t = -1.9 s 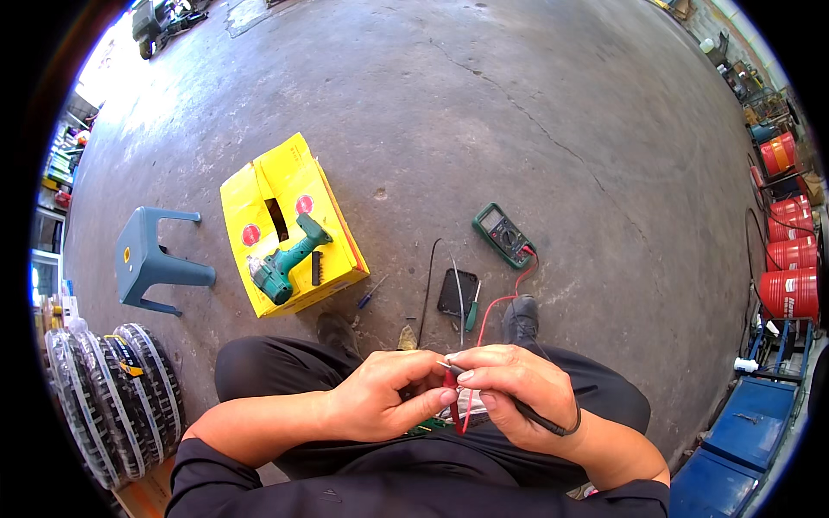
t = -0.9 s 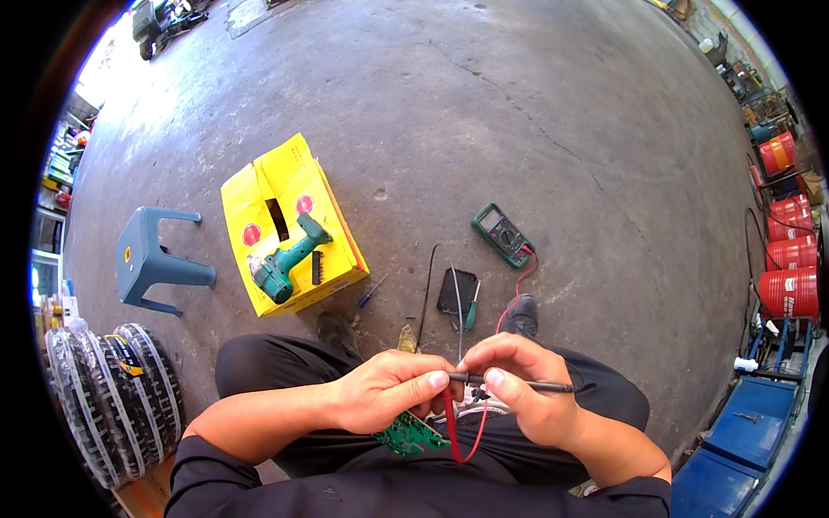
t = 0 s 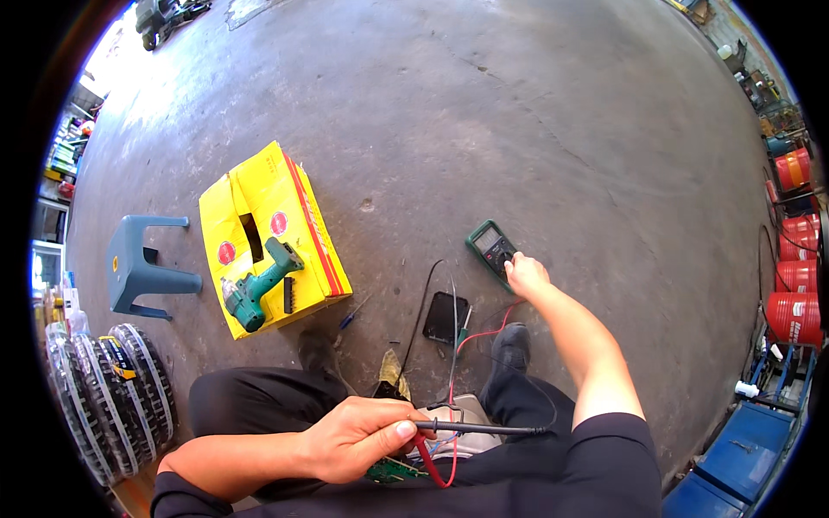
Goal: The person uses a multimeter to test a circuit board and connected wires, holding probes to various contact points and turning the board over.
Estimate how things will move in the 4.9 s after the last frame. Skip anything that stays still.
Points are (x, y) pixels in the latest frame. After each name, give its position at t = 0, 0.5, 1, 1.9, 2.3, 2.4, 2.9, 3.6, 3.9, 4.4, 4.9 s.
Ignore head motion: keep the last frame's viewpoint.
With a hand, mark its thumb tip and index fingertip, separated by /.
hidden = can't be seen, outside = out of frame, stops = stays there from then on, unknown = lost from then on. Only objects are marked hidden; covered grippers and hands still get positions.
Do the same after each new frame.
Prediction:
green circuit board with attached wires: (392, 469) (400, 436) (395, 435) (403, 440) (391, 447) (385, 455) (378, 477) (392, 481) (395, 481) (394, 482) (375, 454)
red multimeter probe: (422, 448) (424, 419) (419, 418) (426, 422) (423, 428) (420, 439) (418, 458) (425, 461) (428, 465) (426, 467) (413, 410)
black multimeter probe: (479, 429) (476, 398) (468, 394) (476, 401) (475, 404) (472, 411) (458, 417) (511, 441) (501, 438) (485, 435) (505, 432)
left hand: (410, 427)/(425, 434) (415, 398)/(431, 403) (407, 394)/(423, 402) (416, 400)/(430, 408) (412, 403)/(424, 413) (409, 410)/(423, 419) (401, 422)/(423, 430) (422, 437)/(434, 439) (424, 440)/(433, 439) (422, 445)/(431, 439) (383, 370)/(407, 388)
right hand: (505, 265)/(516, 263) (507, 264)/(508, 257) (509, 266)/(509, 258) (533, 268)/(536, 262) (533, 241)/(532, 242) (508, 300)/(503, 287) (446, 480)/(470, 485) (538, 412)/(504, 436) (522, 413)/(488, 429) (510, 414)/(479, 427) (496, 429)/(484, 411)

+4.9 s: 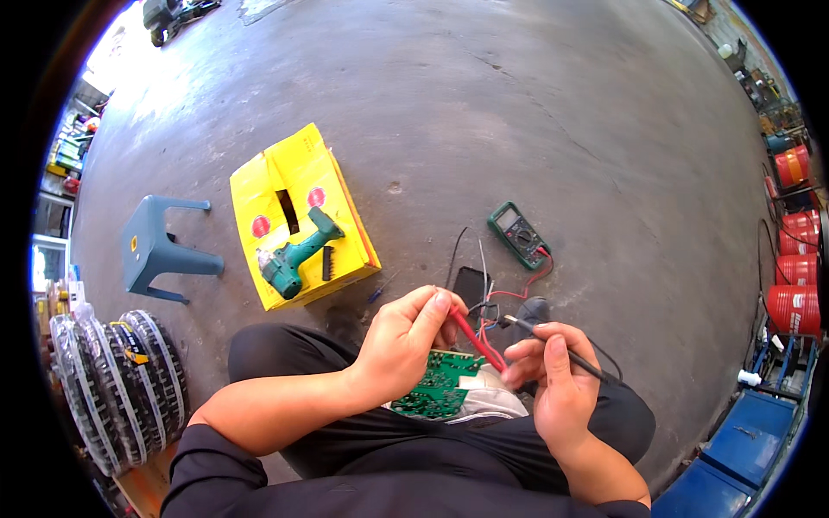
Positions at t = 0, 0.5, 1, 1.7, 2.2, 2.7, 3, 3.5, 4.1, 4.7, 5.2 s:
green circuit board with attached wires: (438, 385) (434, 390) (436, 387) (456, 382) (433, 381) (434, 380) (435, 379) (439, 373) (438, 373) (439, 385) (435, 387)
red multimeter probe: (474, 337) (467, 332) (523, 322) (517, 330) (504, 355) (500, 354) (495, 356) (498, 360) (498, 364) (507, 386) (500, 390)
black multimeter probe: (557, 346) (526, 359) (540, 361) (541, 370) (569, 373) (563, 374) (560, 375) (562, 376) (562, 378) (570, 370) (559, 380)
left hand: (450, 298)/(467, 319) (447, 300)/(467, 319) (471, 326)/(460, 322) (476, 372)/(474, 337) (464, 358)/(470, 336) (469, 362)/(470, 341) (467, 359)/(469, 338) (465, 368)/(470, 347) (463, 367)/(473, 350) (463, 387)/(469, 354) (459, 389)/(466, 362)
right hand: (551, 342)/(537, 330) (488, 356)/(492, 338) (507, 350)/(500, 345) (495, 357)/(495, 349) (527, 352)/(535, 355) (520, 355)/(531, 354) (517, 357)/(529, 356) (518, 361)/(533, 358) (517, 364)/(533, 359) (541, 363)/(532, 352) (525, 368)/(521, 359)

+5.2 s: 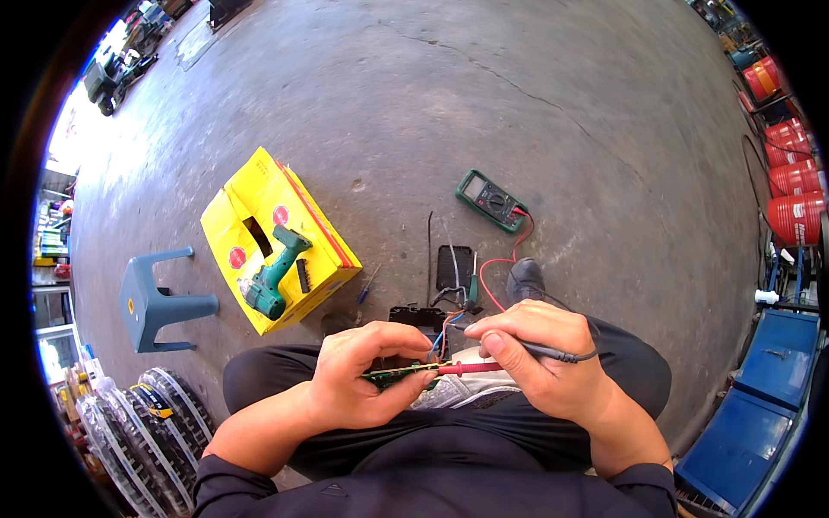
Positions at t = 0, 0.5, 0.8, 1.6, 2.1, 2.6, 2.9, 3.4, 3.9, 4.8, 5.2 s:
black multimeter probe: (528, 347) (521, 346) (523, 346) (521, 346) (520, 347) (518, 348) (517, 349) (524, 357) (516, 361) (536, 347) (527, 351)
left hand: (427, 374)/(424, 345) (429, 378)/(424, 347) (430, 376)/(427, 346) (431, 378)/(427, 348) (432, 379)/(427, 348) (432, 379)/(426, 349) (433, 379)/(421, 343) (432, 376)/(423, 328) (431, 375)/(422, 353) (431, 385)/(427, 372) (432, 387)/(429, 374)

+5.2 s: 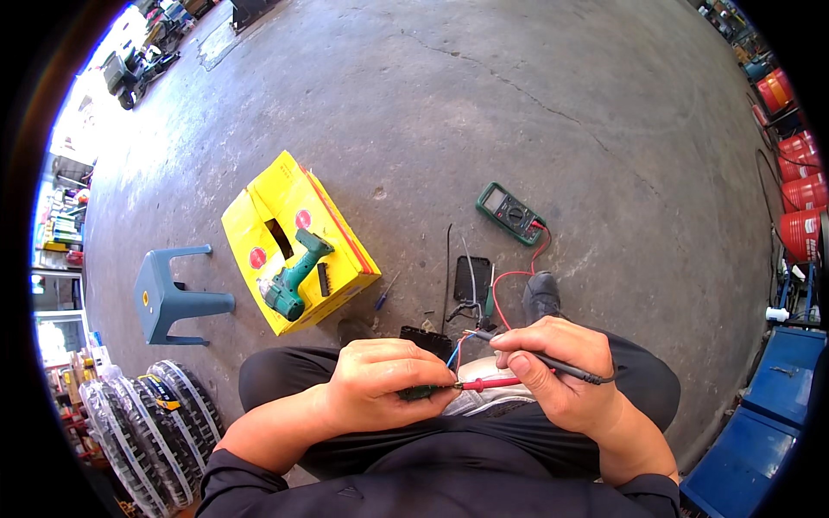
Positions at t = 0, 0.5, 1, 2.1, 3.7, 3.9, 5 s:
green circuit board with attached wires: (417, 391) (419, 390) (419, 389) (399, 399) (343, 428) stops
red multimeter probe: (490, 383) (490, 383) (490, 384) (468, 411) (399, 423) stops
black multimeter probe: (544, 359) (543, 359) (542, 360) (572, 272) hidden hidden hidden
left hand: (450, 392)/(449, 378) (452, 392)/(448, 376) (451, 393)/(447, 377) (424, 406)/(422, 392) (369, 432)/(365, 420) (370, 428)/(366, 416) (374, 427)/(368, 415)
right hand: (511, 359)/(503, 341) (506, 362)/(501, 343) (504, 364)/(503, 344) (552, 267)/(544, 266) (460, 344)/(460, 344) (457, 353)/(458, 353) (462, 363)/(465, 362)

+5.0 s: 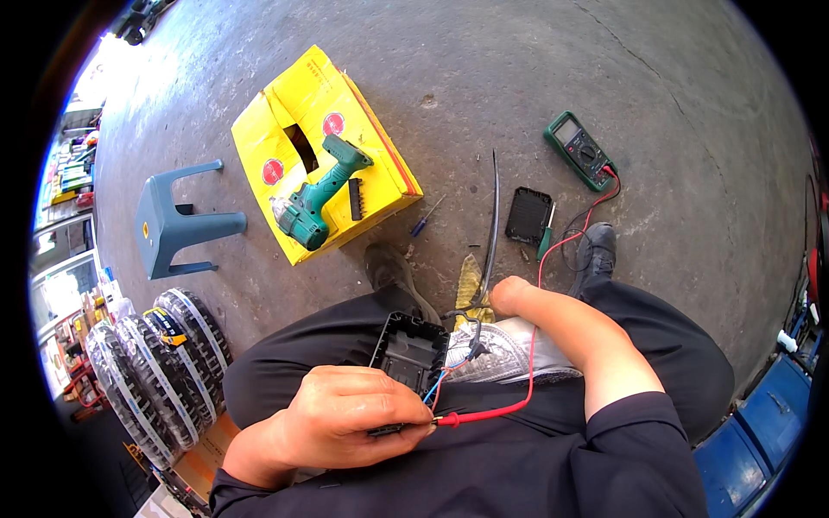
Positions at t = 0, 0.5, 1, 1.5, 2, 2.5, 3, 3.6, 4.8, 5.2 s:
green circuit board with attached wires: (387, 427) (389, 426) (390, 426) (389, 426) (390, 425) (390, 424) (392, 387) (412, 394) (410, 428) hidden
red multimeter probe: (466, 417) (468, 414) (469, 415) (470, 416) (471, 415) (471, 415) (472, 388) (495, 382) (497, 416) (494, 422)
black multimeter probe: hidden hidden hidden hidden hidden hidden (523, 287) (551, 390) (583, 332) hidden
right hand: (501, 308)/(503, 306) (500, 312)/(502, 308) (500, 313)/(501, 307) (498, 311)/(500, 306) (500, 310)/(501, 306) (500, 310)/(502, 305) (516, 306)/(537, 291) (526, 396)/(507, 377) (537, 345)/(533, 340) (526, 295)/(533, 291)

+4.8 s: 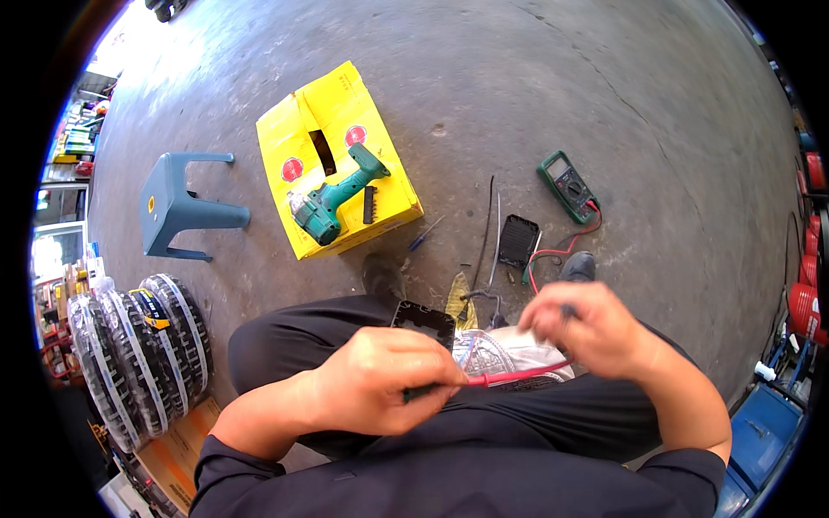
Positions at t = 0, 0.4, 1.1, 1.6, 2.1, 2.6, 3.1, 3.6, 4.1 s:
red multimeter probe: (497, 378) (493, 391) (480, 384) (488, 380) (490, 378) stops
left hand: (447, 388)/(459, 381) (448, 404)/(457, 395) (443, 406)/(458, 395) (448, 406)/(473, 387) (446, 406)/(476, 383) (445, 401)/(473, 386) (445, 399)/(475, 383) (446, 398)/(474, 383) (447, 397)/(476, 377)
right hand: (530, 321)/(526, 322) (510, 312)/(516, 309) (474, 331)/(475, 330) stops

